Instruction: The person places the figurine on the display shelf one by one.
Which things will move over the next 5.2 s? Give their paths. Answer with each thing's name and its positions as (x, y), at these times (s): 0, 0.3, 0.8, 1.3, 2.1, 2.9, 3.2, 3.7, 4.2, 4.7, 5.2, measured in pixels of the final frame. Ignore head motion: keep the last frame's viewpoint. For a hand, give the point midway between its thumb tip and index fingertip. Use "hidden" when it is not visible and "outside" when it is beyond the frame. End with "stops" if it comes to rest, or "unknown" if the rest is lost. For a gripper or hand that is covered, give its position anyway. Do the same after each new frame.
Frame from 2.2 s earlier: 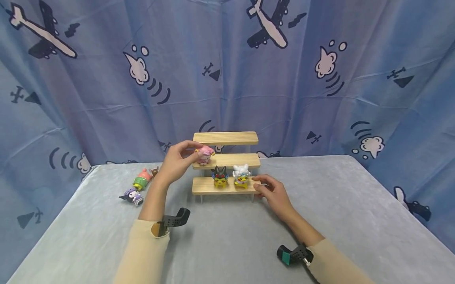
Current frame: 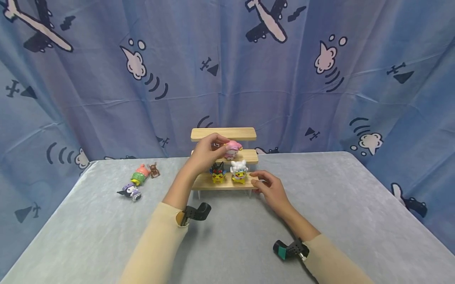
small brown figurine: (154, 170) (154, 170) (154, 170) (154, 170) hidden hidden hidden hidden (154, 167) (164, 168) (168, 167)
left hand: (237, 145) (241, 145) (244, 145) (229, 141) (189, 147) (168, 155) (165, 157) (167, 163) (168, 166) (179, 166) (184, 167)

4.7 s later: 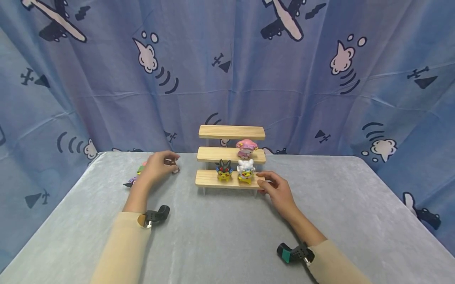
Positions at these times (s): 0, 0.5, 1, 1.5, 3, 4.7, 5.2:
small brown figurine: (171, 164) (175, 163) (181, 162) (180, 163) (185, 145) (202, 146) (204, 147)
left hand: (186, 162) (191, 164) (193, 162) (194, 164) (202, 146) (211, 147) (214, 148)

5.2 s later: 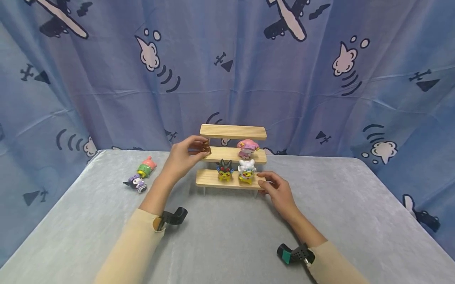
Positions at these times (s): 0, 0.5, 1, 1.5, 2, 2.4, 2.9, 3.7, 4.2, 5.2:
small brown figurine: (205, 147) (207, 147) (211, 147) (216, 147) (218, 147) (220, 147) stops
left hand: (215, 148) (218, 148) (220, 148) (225, 148) (227, 148) (228, 148) (231, 147) (220, 139) (204, 137) (175, 149)

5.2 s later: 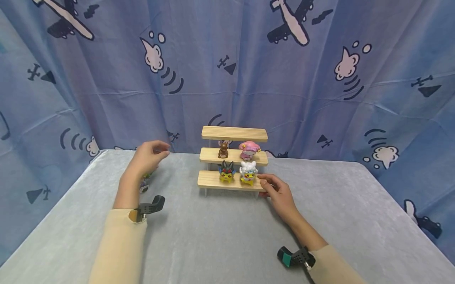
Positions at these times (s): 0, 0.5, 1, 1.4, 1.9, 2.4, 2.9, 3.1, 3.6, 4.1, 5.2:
pink, yellow and green figurine: (148, 168) (148, 168) (148, 168) (151, 166) (152, 166) (160, 160) (171, 156) stops
left hand: (177, 150) (172, 154) (166, 156) (166, 160) (165, 166) (172, 160) (184, 155) (185, 154) (189, 162) (186, 156) (180, 150)

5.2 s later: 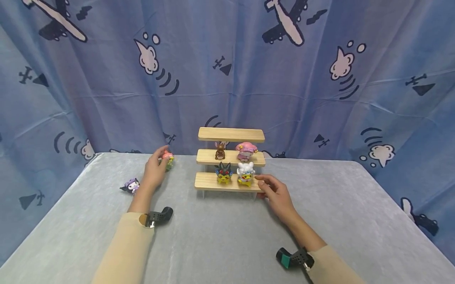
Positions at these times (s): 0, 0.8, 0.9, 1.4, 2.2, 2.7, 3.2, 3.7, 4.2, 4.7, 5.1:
pink, yellow and green figurine: (168, 160) (165, 161) (165, 160) (171, 156) (177, 140) (186, 131) (197, 119) (210, 123) (210, 125) (212, 125) (215, 125)
left hand: (177, 151) (180, 158) (181, 158) (185, 154) (191, 139) (200, 131) (212, 120) (223, 123) (221, 120) (221, 121) (225, 124)

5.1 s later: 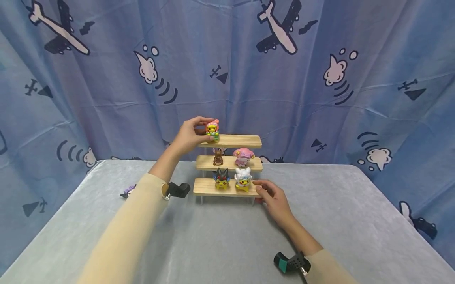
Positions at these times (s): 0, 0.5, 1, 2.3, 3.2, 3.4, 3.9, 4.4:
pink, yellow and green figurine: (213, 131) (222, 131) (231, 131) (243, 131) stops
left hand: (222, 130) (231, 130) (239, 131) (252, 128) (237, 128) (229, 128) (193, 134) (153, 152)

